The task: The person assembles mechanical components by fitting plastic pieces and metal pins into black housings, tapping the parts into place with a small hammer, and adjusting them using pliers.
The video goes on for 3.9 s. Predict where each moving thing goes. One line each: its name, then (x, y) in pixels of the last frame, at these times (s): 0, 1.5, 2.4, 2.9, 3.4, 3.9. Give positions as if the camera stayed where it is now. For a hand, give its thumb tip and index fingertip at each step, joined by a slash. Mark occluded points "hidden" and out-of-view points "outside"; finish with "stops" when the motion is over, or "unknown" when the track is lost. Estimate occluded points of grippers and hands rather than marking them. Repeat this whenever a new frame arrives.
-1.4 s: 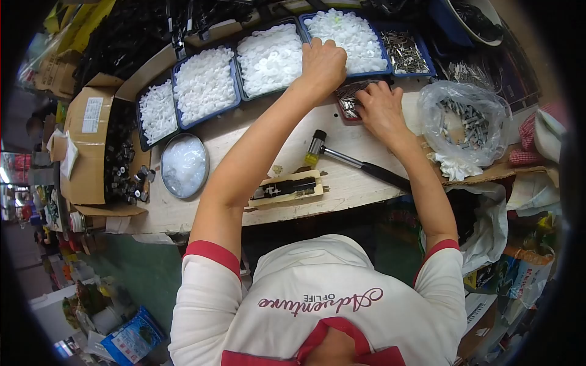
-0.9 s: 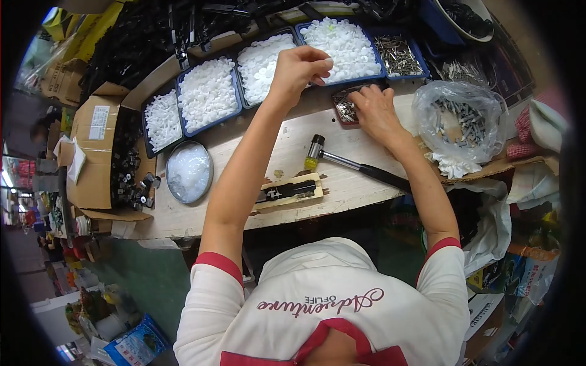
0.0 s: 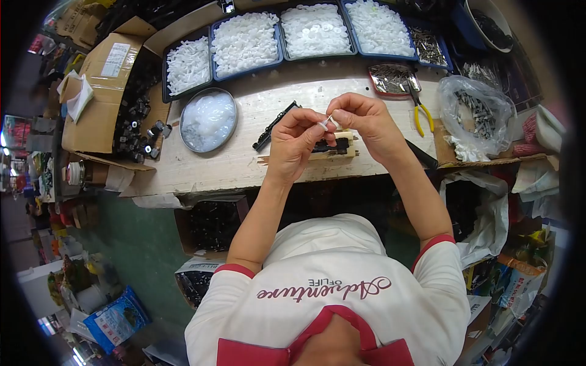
small white plastic link: hidden hidden hidden hidden (172, 64) (163, 84)
small white plastic gear: (324, 124) (312, 146) stops
left hand: (319, 127)/(321, 117) (309, 151)/(306, 148) (314, 153)/(314, 146) (200, 79)/(196, 74) (176, 65)/(170, 67) (160, 82)/(162, 78)
right hand: (336, 115)/(329, 112) (323, 148)/(322, 144) (466, 108)/(467, 102) (460, 120)/(460, 109) (457, 112)/(459, 108) (465, 115)/(469, 110)

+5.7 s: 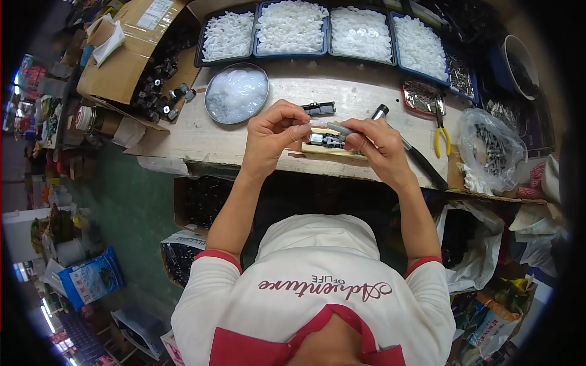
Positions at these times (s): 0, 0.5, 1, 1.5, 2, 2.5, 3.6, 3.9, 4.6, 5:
small hammer with yellow tip and black grip: (409, 148) (409, 148) (409, 148) (409, 148) (409, 148) (409, 148) (409, 148) (409, 148) (403, 137) (406, 168)
black housing cover: hidden hidden hidden hidden hidden hidden (358, 127) (347, 139) stops
grey plastic shaft: (341, 129) (348, 143) (361, 143) (356, 141) (357, 142) (365, 142) (365, 142) hidden hidden hidden
small white plastic link: (312, 124) (334, 140) (338, 138) (336, 137) (343, 140) hidden hidden hidden hidden hidden
left hand: (307, 128)/(307, 120) (326, 144)/(333, 138) (338, 148)/(340, 132) (339, 148)/(339, 130) (338, 148)/(339, 145) (339, 148)/(340, 144) (346, 137)/(357, 117) (328, 148)/(340, 134) (328, 147)/(346, 136) (309, 149)/(344, 140)
right hand: (348, 140)/(346, 126) (356, 147)/(348, 145) (380, 145)/(377, 147) (371, 143)/(369, 144) (370, 143)/(376, 144) (425, 84)/(426, 86) (386, 126)/(379, 132) (383, 132)/(378, 140) (395, 141)/(398, 131) (389, 159)/(389, 151)

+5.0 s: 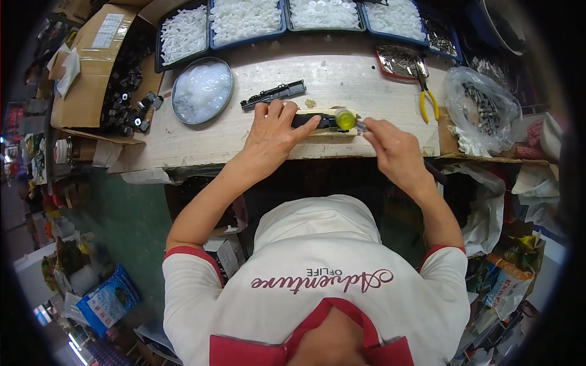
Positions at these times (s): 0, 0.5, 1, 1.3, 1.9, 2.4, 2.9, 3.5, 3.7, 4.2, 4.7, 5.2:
small hammer with yellow tip and black grip: (389, 142) (383, 144) (357, 135) (345, 120) (356, 130) (409, 127) (405, 122) stops
yellow-handled pliers: (424, 90) (424, 90) (424, 90) (424, 90) (424, 90) (424, 90) (428, 92) (343, 144) (341, 143) (340, 149) (393, 112) (428, 89)
black housing half with motor and gears: (322, 124) (322, 124) (322, 124) (322, 124) (322, 124) (326, 124) (291, 124) (291, 133) (290, 135) (290, 137) (245, 183) hidden
black housing cover: (319, 120) (320, 121) (309, 122) (302, 123) (303, 122) (331, 120) (295, 127) (286, 135) (285, 137) (284, 140) (239, 185) hidden
left hand: (283, 135)/(318, 119) (285, 132)/(316, 120) (287, 128)/(301, 97) (288, 130)/(281, 90) (282, 143)/(266, 96) (322, 130)/(332, 105) (287, 96)/(292, 84) (300, 134)/(302, 117) (303, 136)/(302, 123) (300, 139)/(305, 136) (251, 176)/(256, 174) (146, 127)/(142, 124)
right hand: (370, 133)/(369, 123) (361, 133)/(366, 130) (342, 114)/(345, 109) (323, 108)/(330, 110) (334, 121)/(335, 113) (384, 107)/(390, 105) (424, 98)/(430, 96) (342, 151)/(346, 146) (338, 152)/(340, 143) (337, 159)/(342, 151) (381, 112)/(391, 113) (424, 85)/(435, 85)

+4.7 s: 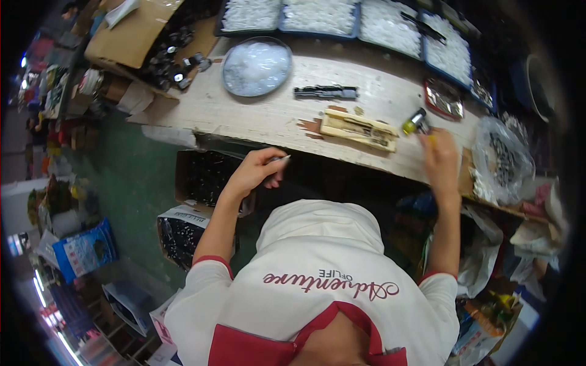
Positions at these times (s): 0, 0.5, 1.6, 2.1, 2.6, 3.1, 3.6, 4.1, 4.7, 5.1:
yellow-handled pliers: (431, 140) (462, 129) (466, 135) stops
long black housing half: (326, 92) (326, 92) (387, 92) (353, 126) (357, 125) (366, 127) stops
small metal motor: hidden (178, 82) (266, 96) (319, 110) (339, 121) stops
small white plastic gear: hidden hidden hidden hidden hidden hidden hidden (340, 48) (349, 89) (362, 104)
left hand: (285, 162)/(289, 162) (188, 84)/(184, 81) (259, 97)/(264, 88) (312, 105)/(315, 100) (341, 121)/(337, 119) (340, 62)/(334, 55) (339, 21)/(337, 15) (341, 47)/(343, 41) (351, 91)/(355, 80) (363, 107)/(367, 87)
right hand: (423, 137)/(429, 141) (460, 124)/(469, 128) (379, 98)/(382, 87) (341, 140)/(337, 121) (363, 121)/(360, 117) (438, 92)/(438, 87) (447, 95)/(441, 91) (444, 97)/(443, 91) (440, 89)/(439, 83) (379, 100)/(378, 95)

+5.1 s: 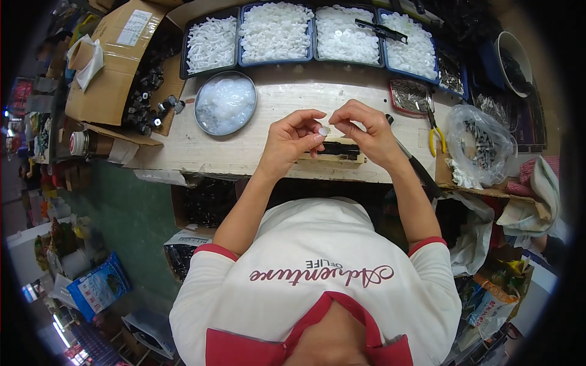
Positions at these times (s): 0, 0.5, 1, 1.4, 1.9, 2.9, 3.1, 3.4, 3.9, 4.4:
small white plastic gear: (323, 131) (323, 140) (321, 142) (321, 132) (320, 138) (318, 148) (318, 148) (318, 148) (318, 148) hidden
small white plastic gear: hidden hidden hidden hidden hidden hidden hidden (344, 40) (332, 72) (341, 110)
left hand: (323, 137)/(324, 116) (323, 144)/(324, 119) (323, 144)/(323, 120) (316, 138)/(318, 125) (308, 140)/(310, 130) (333, 56)/(327, 50) (346, 47)/(341, 43) (348, 44)/(344, 41) (336, 77)/(332, 72) (339, 112)/(345, 113)
right hand: (337, 127)/(335, 122) (332, 137)/(330, 134) (327, 141)/(324, 140) (331, 138)/(332, 133) (329, 145)/(329, 142) (414, 97)/(414, 91) (410, 98)/(408, 90) (413, 97)/(407, 90) (398, 98)/(395, 93) (358, 119)/(347, 113)

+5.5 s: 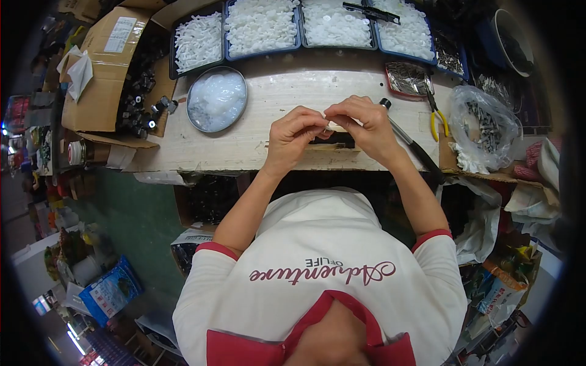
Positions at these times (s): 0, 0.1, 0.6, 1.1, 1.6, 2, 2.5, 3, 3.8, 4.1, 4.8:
small white plastic gear: (326, 118) (326, 123) (323, 128) (320, 133) (318, 136) (318, 136) (318, 136) hidden hidden hidden hidden
small white plastic gear: hidden hidden hidden hidden hidden hidden (364, 63) (336, 117) (325, 123) hidden hidden
thin metal pin: hidden hidden hidden hidden hidden hidden hidden (341, 106) (329, 123) hidden hidden
left hand: (322, 128)/(328, 124) (318, 129)/(322, 124) (312, 147)/(314, 131) (317, 145)/(319, 132) (402, 55)/(395, 47) (404, 55)/(401, 48) (363, 63)/(368, 59) (331, 123)/(329, 114) (317, 128)/(317, 115) (315, 134)/(316, 124) (316, 144)/(317, 139)
right hand: (334, 121)/(331, 115) (333, 125)/(332, 118) (326, 144)/(325, 140) (332, 145)/(328, 139) (410, 87)/(409, 84) (405, 82)/(403, 77) (411, 81)/(409, 75) (347, 98)/(341, 94) (335, 127)/(332, 121) (335, 134)/(336, 131) (331, 143)/(330, 140)

